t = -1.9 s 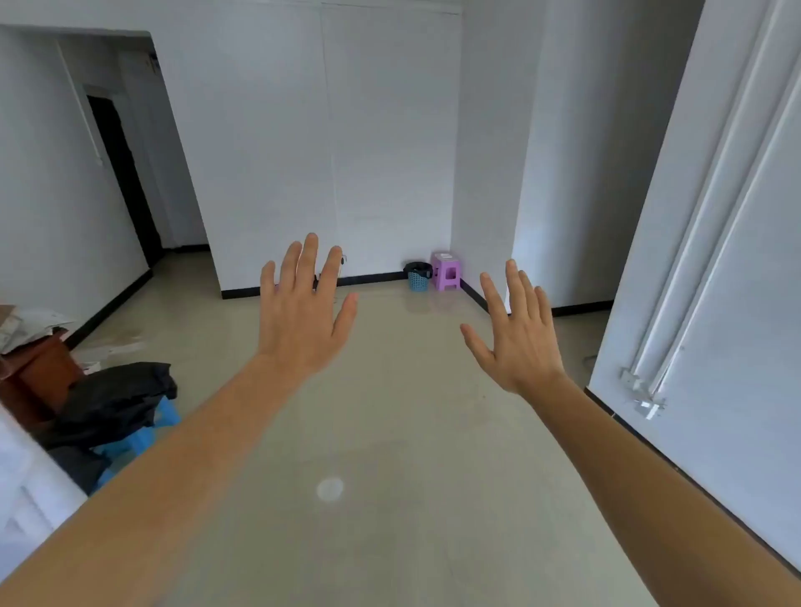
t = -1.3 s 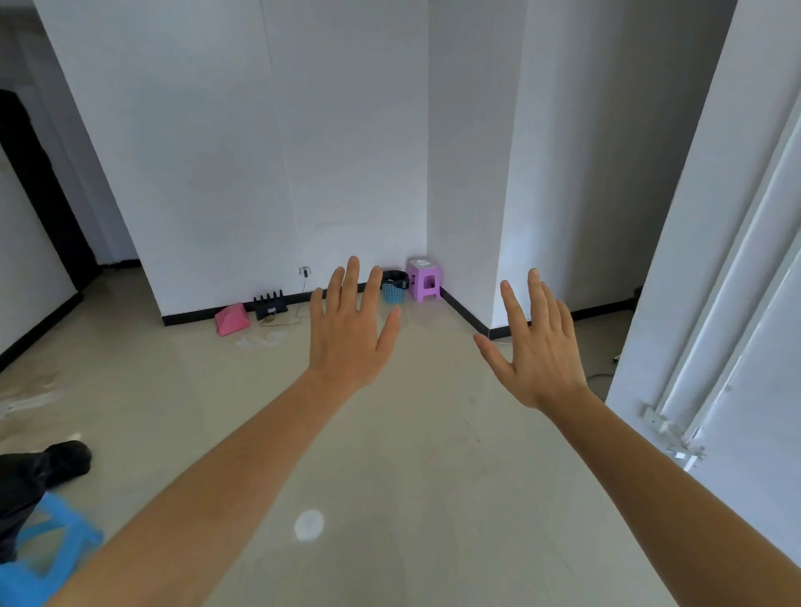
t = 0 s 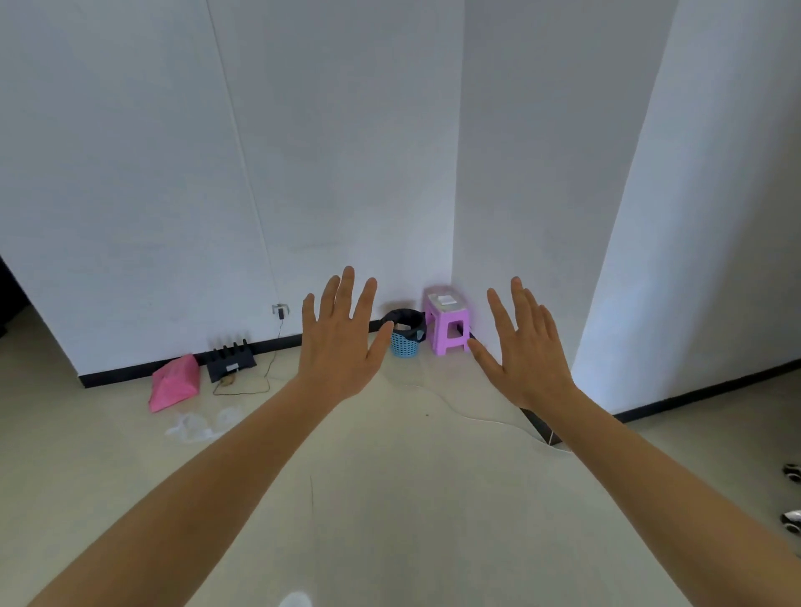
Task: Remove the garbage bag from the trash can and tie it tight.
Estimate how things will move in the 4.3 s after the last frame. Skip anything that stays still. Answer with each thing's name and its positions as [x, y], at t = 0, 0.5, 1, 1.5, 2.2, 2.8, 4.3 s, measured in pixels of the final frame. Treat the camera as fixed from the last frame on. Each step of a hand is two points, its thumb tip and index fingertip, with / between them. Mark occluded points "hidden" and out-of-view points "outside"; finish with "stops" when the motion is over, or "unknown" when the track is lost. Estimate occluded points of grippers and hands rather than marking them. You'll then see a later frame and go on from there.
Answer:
left hand: [387, 322]/[368, 286] [363, 262]/[353, 247] [388, 226]/[383, 214] [382, 214]/[380, 207] [385, 279]/[384, 278] [381, 316]/[390, 320] [398, 290]/[400, 286]
right hand: [474, 341]/[494, 294] [410, 271]/[420, 248] [418, 234]/[429, 223] [409, 224]/[418, 216] [409, 287]/[421, 285] [416, 323]/[416, 329] [419, 297]/[419, 294]

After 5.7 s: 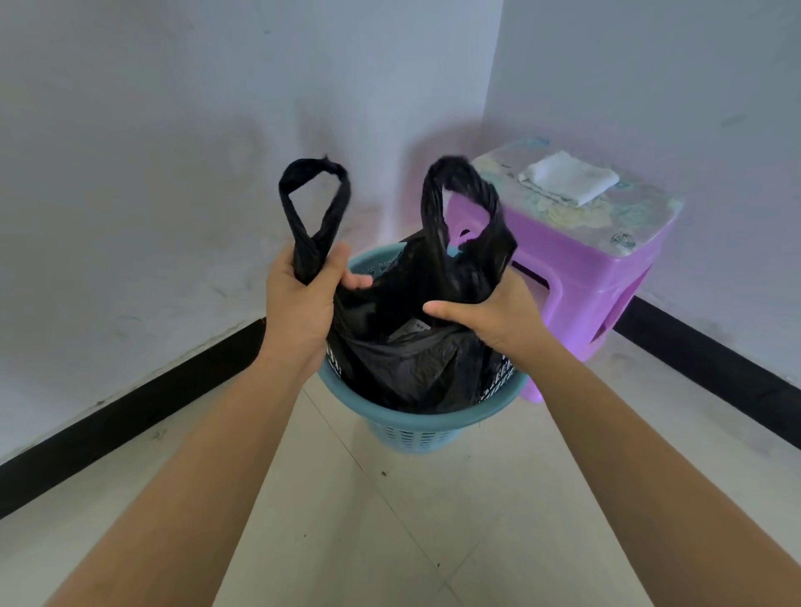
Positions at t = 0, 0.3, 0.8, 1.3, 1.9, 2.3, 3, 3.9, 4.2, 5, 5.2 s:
black garbage bag: [413, 344] [418, 358] [415, 375] [423, 371] [425, 377] [422, 381] [443, 384] [443, 384] [459, 386] [439, 382] [432, 378]
left hand: [345, 245]/[336, 254] [295, 237]/[337, 275] [435, 269]/[432, 274] [353, 236]/[340, 265] [220, 197]/[267, 214] [265, 203]/[296, 217] [406, 289]/[390, 292] [418, 273]/[408, 317] [444, 291]/[426, 340] [399, 297]/[417, 291] [385, 298]/[403, 295]
right hand: [427, 310]/[447, 274] [455, 271]/[452, 286] [426, 332]/[460, 342] [460, 307]/[442, 322] [485, 313]/[502, 349] [473, 310]/[499, 354] [490, 290]/[511, 330] [474, 314]/[460, 318] [478, 225]/[463, 243] [430, 341]/[420, 306] [436, 305]/[432, 314]

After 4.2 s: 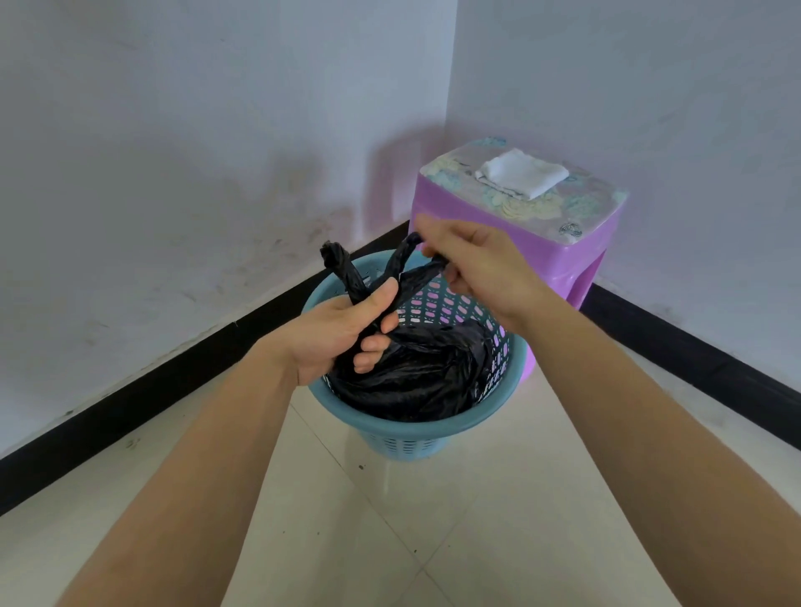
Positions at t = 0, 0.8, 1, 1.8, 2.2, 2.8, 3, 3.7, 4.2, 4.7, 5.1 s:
black garbage bag: [416, 369] [401, 368] [394, 365] [410, 362] [406, 354] [414, 358] [418, 362] [416, 369] [404, 369] [406, 369] [403, 378]
left hand: [397, 280]/[384, 328] [358, 289]/[375, 283] [346, 291]/[363, 288] [351, 271]/[360, 263] [312, 259]/[333, 277] [283, 275]/[279, 290] [355, 265]/[352, 241] [347, 346]/[351, 332] [363, 292]/[365, 294] [363, 287]/[371, 283] [344, 289]/[350, 289]
right hand: [426, 217]/[416, 235] [392, 331]/[382, 298] [396, 296]/[393, 304] [437, 255]/[418, 276] [485, 253]/[479, 262] [543, 250]/[534, 271] [504, 215]/[495, 226] [422, 275]/[457, 254] [410, 310]/[414, 313] [399, 318]/[398, 309] [383, 346]/[400, 326]

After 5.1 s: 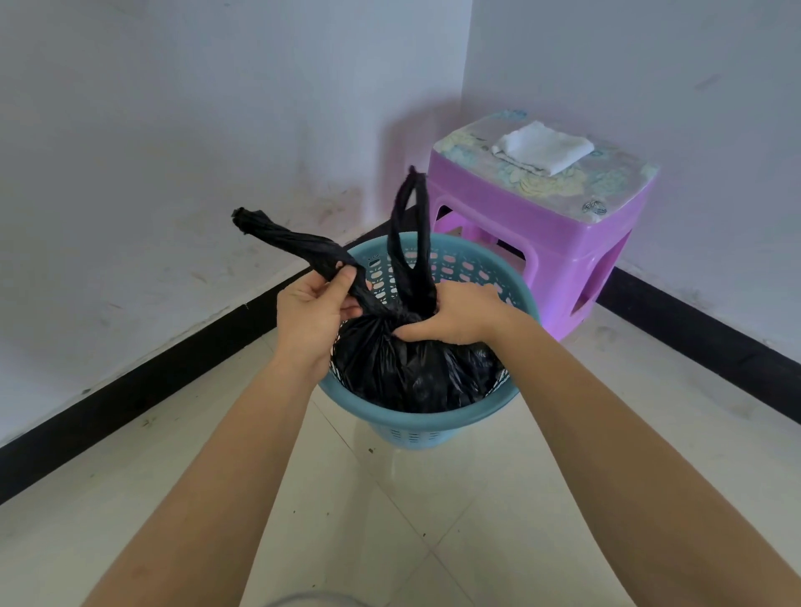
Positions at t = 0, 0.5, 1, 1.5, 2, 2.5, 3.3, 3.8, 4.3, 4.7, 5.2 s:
left hand: [352, 271]/[358, 270] [369, 262]/[377, 280] [370, 238]/[379, 258] [335, 250]/[365, 279] [376, 296]/[390, 305] [407, 297]/[416, 287] [376, 256]/[415, 260] [387, 276]/[395, 280] [388, 302]/[340, 299] [382, 301]/[352, 285] [375, 290]/[368, 279]
right hand: [392, 330]/[411, 310] [426, 271]/[422, 281] [412, 293]/[415, 305] [399, 322]/[393, 320] [427, 281]/[414, 285] [410, 305]/[399, 300] [461, 215]/[450, 221] [421, 266]/[444, 255] [416, 309]/[431, 332] [421, 274]/[410, 255] [408, 300]/[398, 297]

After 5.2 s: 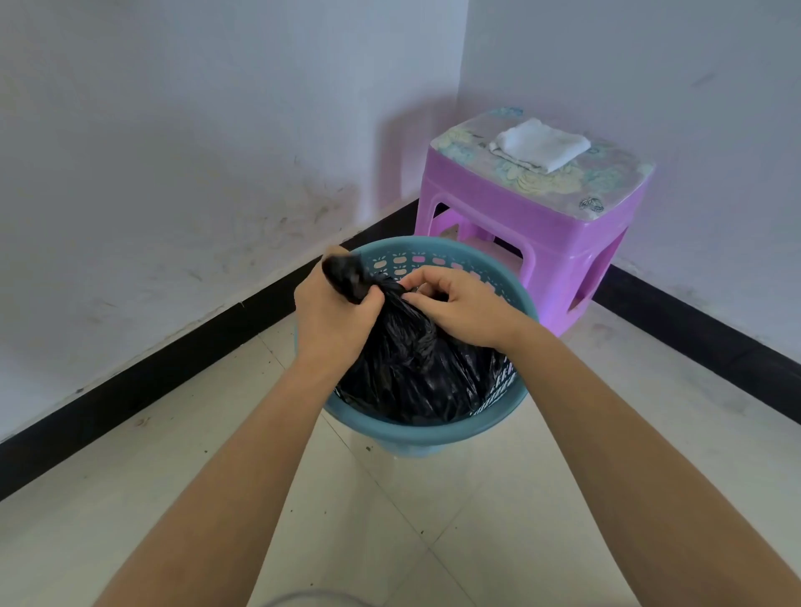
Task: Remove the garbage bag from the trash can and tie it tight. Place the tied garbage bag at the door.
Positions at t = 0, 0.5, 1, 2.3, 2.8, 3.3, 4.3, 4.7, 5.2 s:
black garbage bag: [416, 360] [412, 354] [415, 367] [423, 365] [430, 367] [427, 348] hidden hidden hidden
left hand: [373, 287]/[366, 276] [385, 294]/[387, 272] [382, 297]/[371, 288] [358, 276]/[336, 268] [411, 321]/[398, 275] [378, 288]/[384, 285] unknown
right hand: [406, 297]/[397, 294] [413, 302]/[413, 294] [402, 318]/[401, 309] [448, 293]/[454, 296] [439, 290]/[446, 289] [405, 327]/[429, 255] unknown

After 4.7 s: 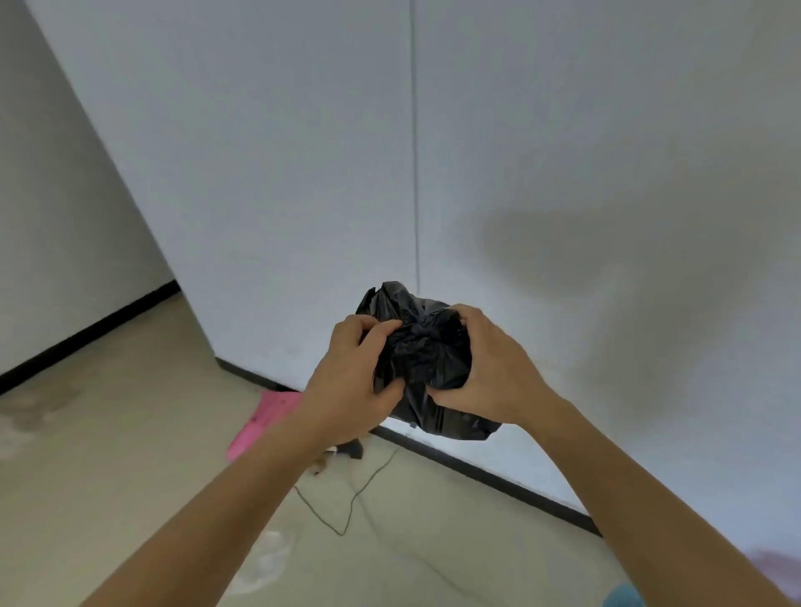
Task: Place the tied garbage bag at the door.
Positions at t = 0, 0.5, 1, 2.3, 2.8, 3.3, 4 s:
black garbage bag: [423, 357] outside outside [43, 163] [115, 147] [182, 164] [221, 244]
left hand: [402, 377]/[399, 318] outside outside [39, 173]/[34, 157] [108, 151]/[108, 140] [174, 164]/[177, 158] [211, 237]/[210, 235]
right hand: [427, 390]/[441, 314] outside outside [41, 168]/[52, 147] [108, 148]/[121, 133] [176, 161]/[189, 153] [220, 238]/[229, 235]

